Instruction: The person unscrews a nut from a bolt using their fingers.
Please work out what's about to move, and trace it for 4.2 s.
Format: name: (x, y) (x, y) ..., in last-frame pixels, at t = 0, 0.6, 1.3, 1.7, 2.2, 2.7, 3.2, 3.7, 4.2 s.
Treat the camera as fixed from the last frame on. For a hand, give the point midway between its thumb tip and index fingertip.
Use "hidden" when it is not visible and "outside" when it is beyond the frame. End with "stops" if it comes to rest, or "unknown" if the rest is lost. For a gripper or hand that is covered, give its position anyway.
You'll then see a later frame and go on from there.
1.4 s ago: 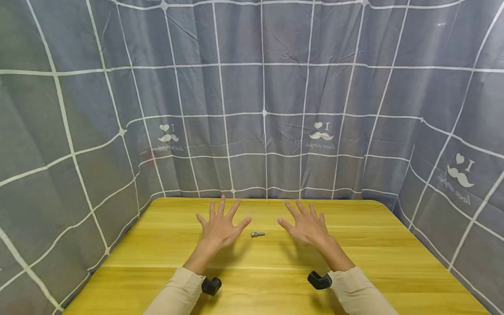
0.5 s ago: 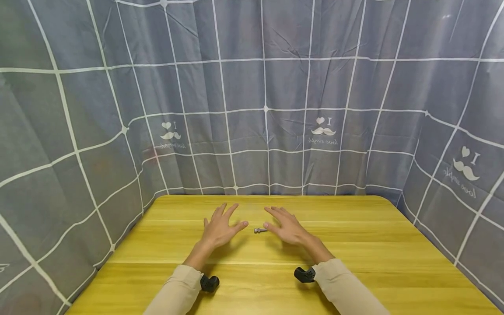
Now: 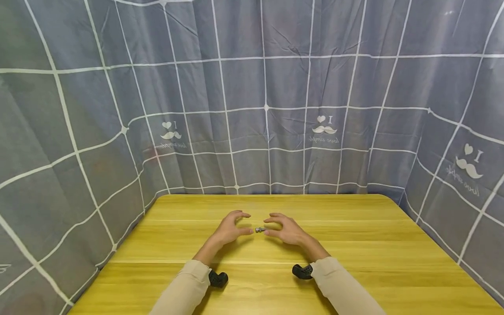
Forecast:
silver metal bolt: (261, 229) (261, 230) (265, 224) (270, 214) (273, 206) (272, 205) (275, 206) (271, 206) (269, 205)
small silver nut: (260, 229) (260, 230) (263, 224) (267, 214) (270, 206) stops
left hand: (249, 224) (254, 232) (258, 226) (263, 217) (267, 207) stops
right hand: (261, 226) (263, 230) (267, 226) (272, 215) (276, 206) (271, 206) (270, 202) (268, 205) (267, 207)

